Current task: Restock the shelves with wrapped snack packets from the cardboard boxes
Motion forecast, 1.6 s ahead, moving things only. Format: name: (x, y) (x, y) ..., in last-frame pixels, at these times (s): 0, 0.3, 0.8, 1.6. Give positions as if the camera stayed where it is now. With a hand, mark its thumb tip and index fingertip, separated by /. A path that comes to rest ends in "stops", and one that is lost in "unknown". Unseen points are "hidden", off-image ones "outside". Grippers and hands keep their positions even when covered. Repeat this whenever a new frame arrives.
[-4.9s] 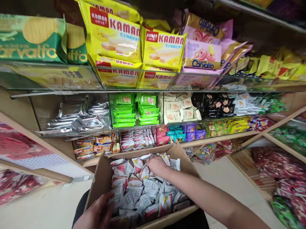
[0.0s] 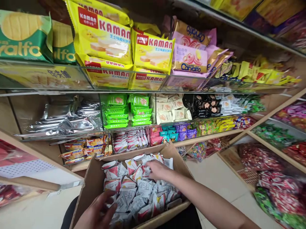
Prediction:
white and pink snack packet: (146, 170) (143, 174) (143, 186) (142, 180)
left hand: (120, 201)/(121, 189) (142, 184)/(143, 169) (141, 176)/(142, 185) (136, 174)/(135, 185)
right hand: (150, 175)/(145, 170) (147, 170)/(146, 163) (149, 166)/(148, 174) (150, 166)/(151, 172)

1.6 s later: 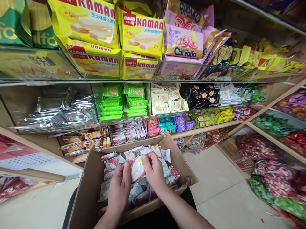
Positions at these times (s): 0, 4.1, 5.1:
right hand: (145, 156)/(146, 162) (137, 168)/(138, 164) (144, 158)/(145, 166)

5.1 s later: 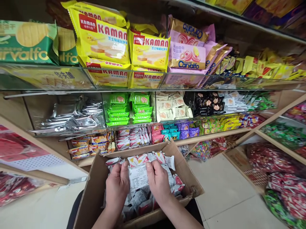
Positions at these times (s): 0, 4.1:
left hand: (128, 163)/(127, 173) (129, 183)/(129, 179)
right hand: (149, 164)/(149, 172) (141, 168)/(144, 157)

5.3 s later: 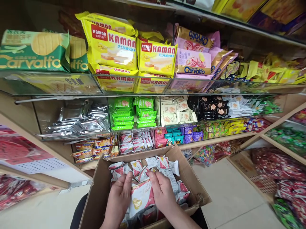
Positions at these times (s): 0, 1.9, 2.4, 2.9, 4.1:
right hand: (152, 172)/(153, 186) (129, 143)/(132, 139) (132, 147)/(134, 147) (151, 171)/(151, 171) (150, 177)/(154, 183)

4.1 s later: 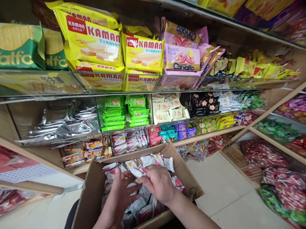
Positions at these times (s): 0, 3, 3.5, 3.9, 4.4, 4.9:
white and pink snack packet: (136, 172) (117, 149) hidden hidden hidden hidden
white and pink snack packet: hidden hidden hidden (137, 174) (132, 181) (129, 187)
right hand: (142, 178)/(146, 183) (120, 150)/(120, 149) (134, 202)/(134, 191) (136, 188)/(137, 188) (136, 176)/(137, 170) (136, 179)/(137, 180)

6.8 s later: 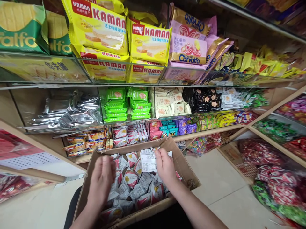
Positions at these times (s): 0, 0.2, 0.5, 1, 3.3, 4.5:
white and pink snack packet: (149, 160) (135, 171) (135, 171) (135, 172) hidden hidden
right hand: (157, 152)/(155, 158) (138, 178)/(144, 176) (140, 189)/(142, 176) (145, 166)/(143, 173) (136, 175)/(134, 168) (147, 160)/(144, 169)

